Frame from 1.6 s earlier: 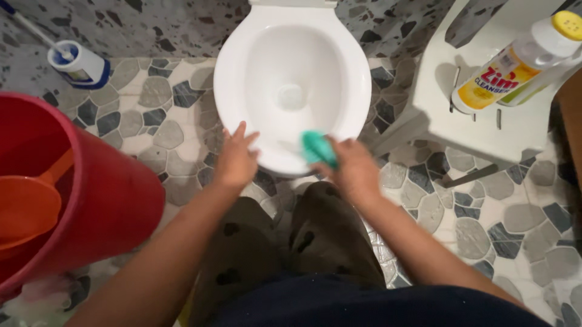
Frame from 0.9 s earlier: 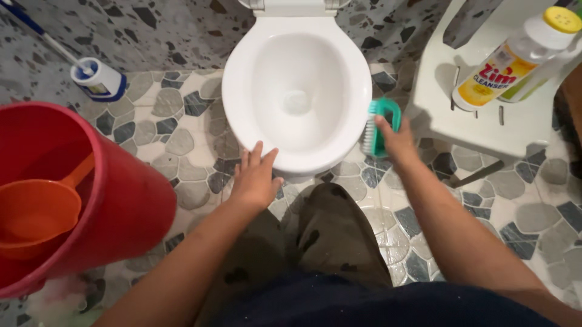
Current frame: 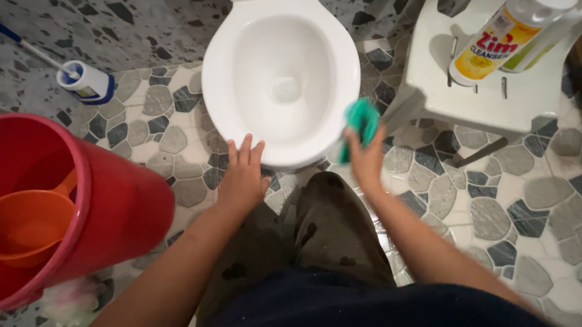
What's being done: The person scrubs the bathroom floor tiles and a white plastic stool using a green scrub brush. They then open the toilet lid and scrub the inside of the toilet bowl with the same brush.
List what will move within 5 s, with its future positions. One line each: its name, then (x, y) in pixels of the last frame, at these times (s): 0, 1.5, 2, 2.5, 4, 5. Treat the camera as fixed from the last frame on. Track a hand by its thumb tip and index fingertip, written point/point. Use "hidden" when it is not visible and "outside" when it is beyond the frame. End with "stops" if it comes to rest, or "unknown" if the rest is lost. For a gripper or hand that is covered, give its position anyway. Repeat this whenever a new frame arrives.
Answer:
green scrub brush: (360, 126) (244, 171) (214, 146) (303, 190) (199, 107) (235, 152)
left hand: (269, 181)/(260, 143) (225, 151)/(247, 159) (206, 125)/(229, 136) (300, 179)/(312, 183) (212, 123)/(194, 112) (242, 170)/(224, 137)
right hand: (346, 129)/(375, 118) (291, 119)/(299, 126) (290, 118)/(297, 124) stops

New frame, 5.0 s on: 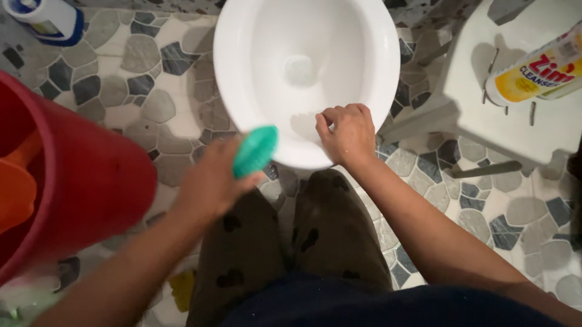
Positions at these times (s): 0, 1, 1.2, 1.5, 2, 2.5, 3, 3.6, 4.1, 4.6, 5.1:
green scrub brush: (256, 152) (285, 125) (291, 136) (349, 122) (323, 135) (399, 7) (378, 93) (331, 183) (401, 6) outside outside
left hand: (263, 175)/(242, 131) (301, 169)/(269, 119) (315, 191)/(290, 143) (283, 156)/(282, 141) (285, 143)/(245, 100) (292, 148)/(252, 102) (291, 148)/(251, 98) (293, 148)/(255, 99) (266, 108)/(213, 52) (254, 62)/(207, 12) (253, 63)/(203, 25)
right hand: (319, 117)/(323, 123) (288, 117)/(301, 103) (284, 136)/(289, 103) (338, 129)/(341, 96) (317, 158)/(324, 112) (383, 17)/outside (369, 113)/(387, 89) (353, 157)/(339, 165) (391, 11)/outside outside outside

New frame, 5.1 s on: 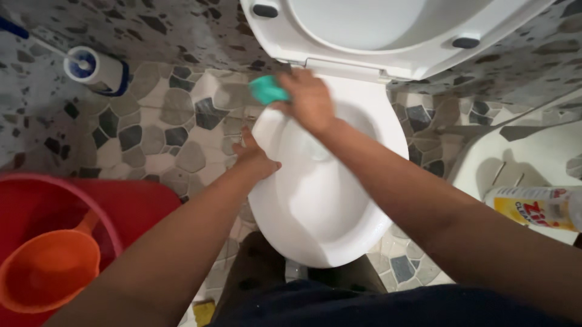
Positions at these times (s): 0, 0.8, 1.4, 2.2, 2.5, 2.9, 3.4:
green scrub brush: (272, 90) (275, 90) (399, 115) (447, 178) (482, 200) (488, 209) (488, 209)
left hand: (279, 167)/(239, 128) (280, 167)/(240, 125) (278, 166)/(242, 129) (273, 163)/(230, 126) (275, 159)/(237, 123) (278, 152)/(252, 119) (175, 105)/(164, 87)
right hand: (282, 109)/(285, 79) (283, 110)/(284, 77) (388, 126)/(417, 103) (446, 185)/(474, 172) (477, 208)/(512, 200) (414, 211)/(442, 204) (230, 225)/(238, 199)

